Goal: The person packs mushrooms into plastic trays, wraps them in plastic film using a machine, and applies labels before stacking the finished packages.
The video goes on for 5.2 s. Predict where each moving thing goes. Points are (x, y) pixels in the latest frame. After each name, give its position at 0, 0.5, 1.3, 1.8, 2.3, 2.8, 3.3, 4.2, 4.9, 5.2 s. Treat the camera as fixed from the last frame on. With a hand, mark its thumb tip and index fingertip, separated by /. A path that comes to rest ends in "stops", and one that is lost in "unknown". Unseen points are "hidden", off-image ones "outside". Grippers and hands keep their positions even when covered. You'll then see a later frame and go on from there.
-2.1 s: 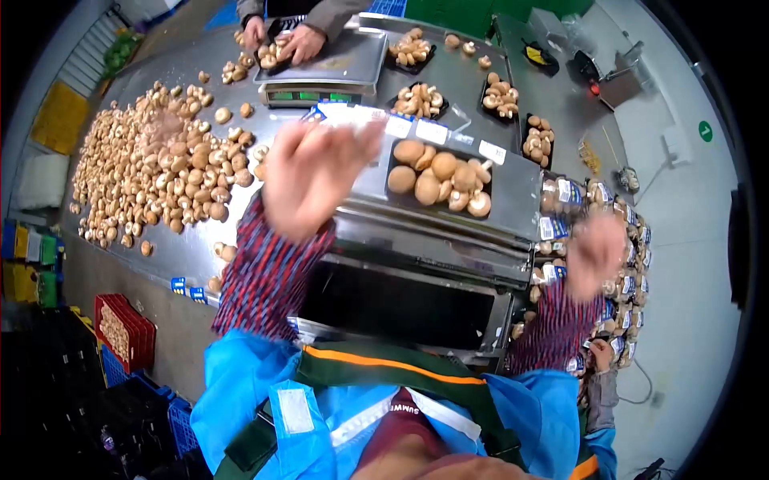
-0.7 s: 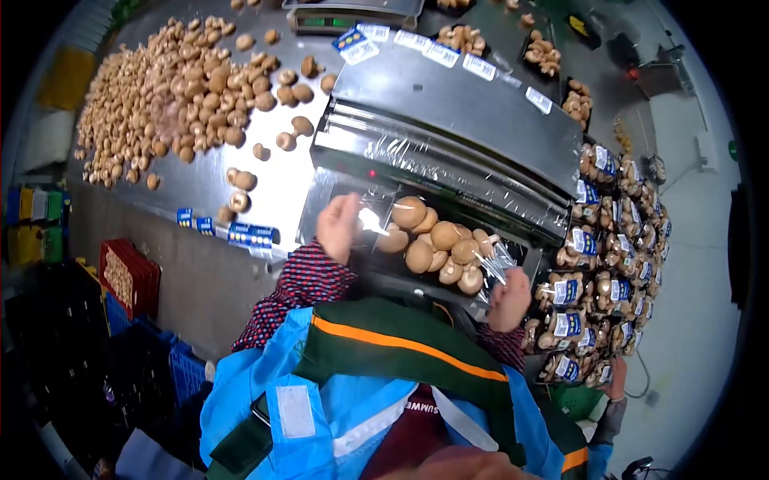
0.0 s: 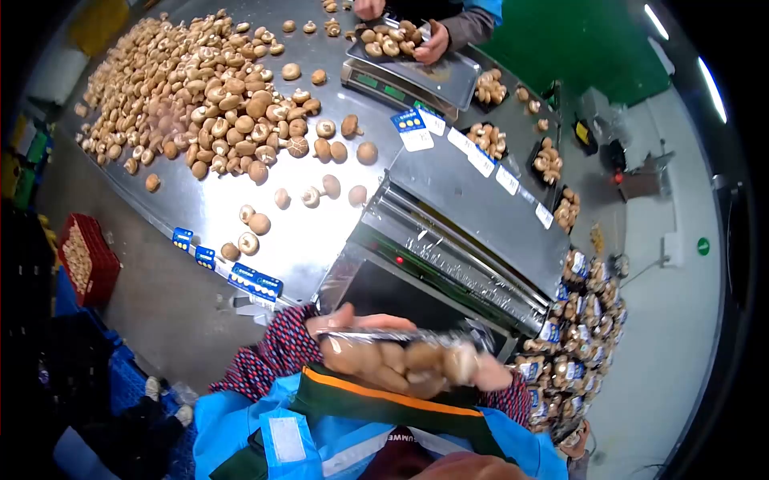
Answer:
black tray of mushrooms: (399, 360) (271, 247) (349, 237) (424, 291) (560, 364) (565, 299) hidden hidden (574, 305) (574, 305)
black tray of mushrooms: (485, 140) (485, 140) (485, 140) (485, 140) (485, 140) (485, 140) (485, 140) (533, 129) (509, 225) (509, 225)
blue and white label: (412, 130) (421, 137) (416, 289) (440, 275) (546, 373) (566, 308) hidden hidden (574, 308) (574, 308)
left hand: (359, 318)/(410, 327) (229, 268)/(291, 231) (304, 225)/(361, 214) (381, 276)/(433, 267) (567, 361)/(562, 349) (543, 329)/(551, 304) (432, 169)/(434, 147) (378, 172)/(384, 165) (426, 248)/(417, 235) (444, 240)/(425, 239)
right hand: (456, 370)/(446, 357) (408, 113)/(398, 114) (434, 290)/(426, 261) (407, 401)/(407, 374) (562, 376)/(557, 357) (561, 308)/(560, 310) (534, 162)/(532, 159) (555, 158)/(552, 148) (542, 306)/(546, 309) (527, 300)/(527, 307)

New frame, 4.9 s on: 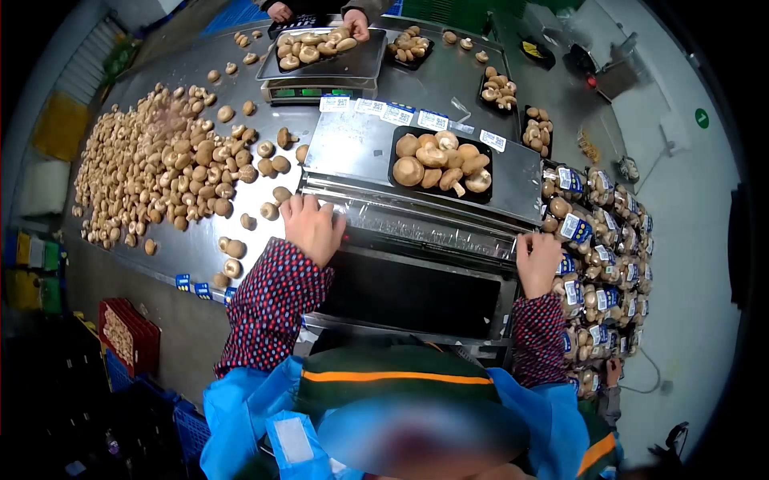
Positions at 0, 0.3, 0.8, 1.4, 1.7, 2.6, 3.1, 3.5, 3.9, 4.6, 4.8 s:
black tray of mushrooms: (441, 163) (441, 163) (441, 163) (453, 210) (412, 289) (401, 366) (295, 260) (285, 268) (293, 261) (298, 267) (292, 274)
clear plastic wrap film: (427, 230) (428, 230) (454, 135) (449, 194) (416, 255) hidden hidden hidden hidden hidden hidden
left hand: (345, 217)/(332, 209) (368, 204)/(353, 210) (398, 85)/(407, 89) (407, 144)/(408, 182) (352, 259)/(358, 270) (376, 332)/(407, 323) (293, 237)/(331, 237) (317, 247)/(348, 250) (321, 241)/(350, 244) (312, 242)/(341, 242) (302, 237)/(331, 238)
right hand: (516, 236)/(524, 238) (494, 235)/(499, 243) (515, 108)/(505, 108) (528, 189)/(501, 195) (487, 279)/(466, 288) (530, 398)/(535, 388) (490, 118)/(491, 134) (474, 108)/(472, 133) (477, 108)/(476, 129) (492, 127)/(497, 148) (482, 119)/(479, 141)

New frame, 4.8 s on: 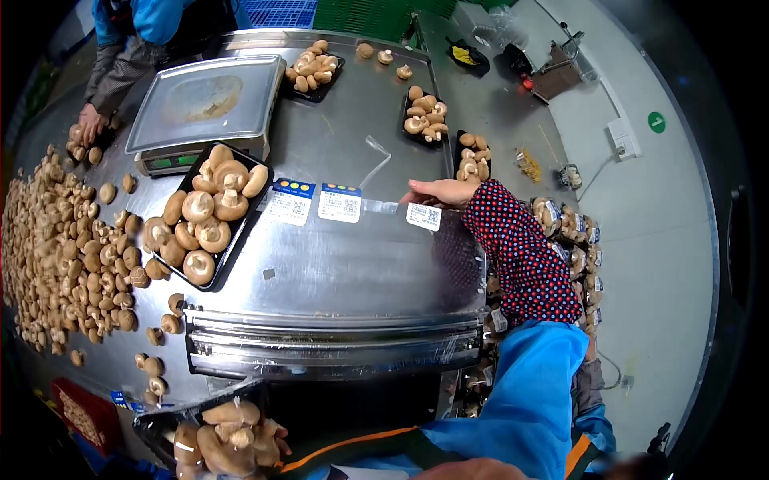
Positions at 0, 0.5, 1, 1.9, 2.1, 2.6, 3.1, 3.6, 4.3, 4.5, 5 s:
black tray of mushrooms: (219, 437) (202, 411) (205, 412) (283, 409) (292, 418) (306, 446) (479, 409) (575, 380) hidden hidden hidden
black tray of mushrooms: (205, 214) (205, 214) (205, 214) (205, 214) (205, 214) (205, 214) (205, 214) (214, 210) (349, 262) (366, 269) (353, 287)
blue and white label: (423, 216) (423, 216) (423, 216) outside outside (319, 457) (494, 409) (580, 387) hidden hidden hidden
left hand: (214, 413)/(243, 394) (235, 380)/(263, 372) (234, 387)/(262, 379) (273, 405)/(310, 388) (290, 411)/(315, 394) (283, 440)/(333, 414) (393, 398)/(411, 359) (227, 204)/(216, 173) (327, 297)/(331, 231) (339, 308)/(332, 240) (253, 370)/(227, 354)
right hand: (409, 183)/(405, 209) (392, 178)/(407, 204) (408, 192)/(402, 199) outside outside/(265, 475) outside/(327, 476) (502, 412)/(487, 388) (581, 389)/(587, 381) (592, 258)/(598, 264) (593, 245)/(591, 240) (455, 358)/(472, 351)

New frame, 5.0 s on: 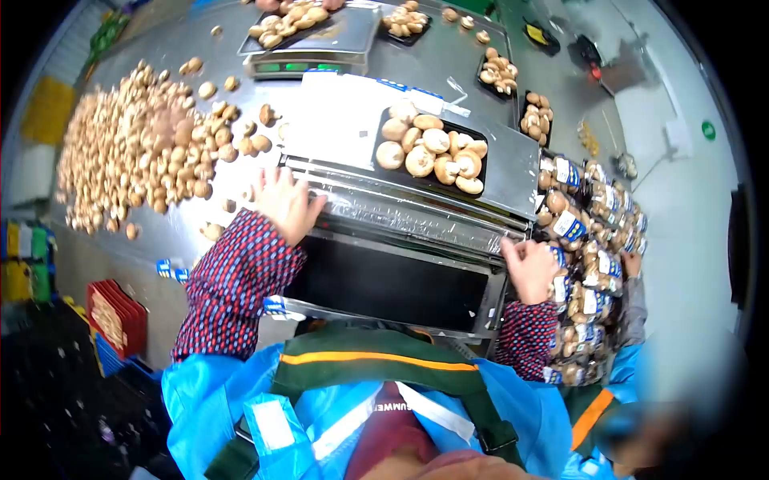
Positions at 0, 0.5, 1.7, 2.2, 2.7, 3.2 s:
black tray of mushrooms: (431, 150) (431, 150) (386, 298) (372, 327) (366, 356) (274, 272)
clear plastic wrap film: (415, 222) (393, 253) (405, 278) (374, 324) hidden hidden
left hand: (331, 196)/(312, 178) (290, 232)/(277, 252) (323, 267)/(338, 253) (291, 283)/(300, 299) (316, 318)/(378, 320) (221, 276)/(277, 263)
right hand: (504, 239)/(519, 243) (545, 285)/(543, 290) (474, 293)/(451, 292) (463, 333)/(459, 347) (417, 346)/(402, 339) (319, 84)/(308, 56)

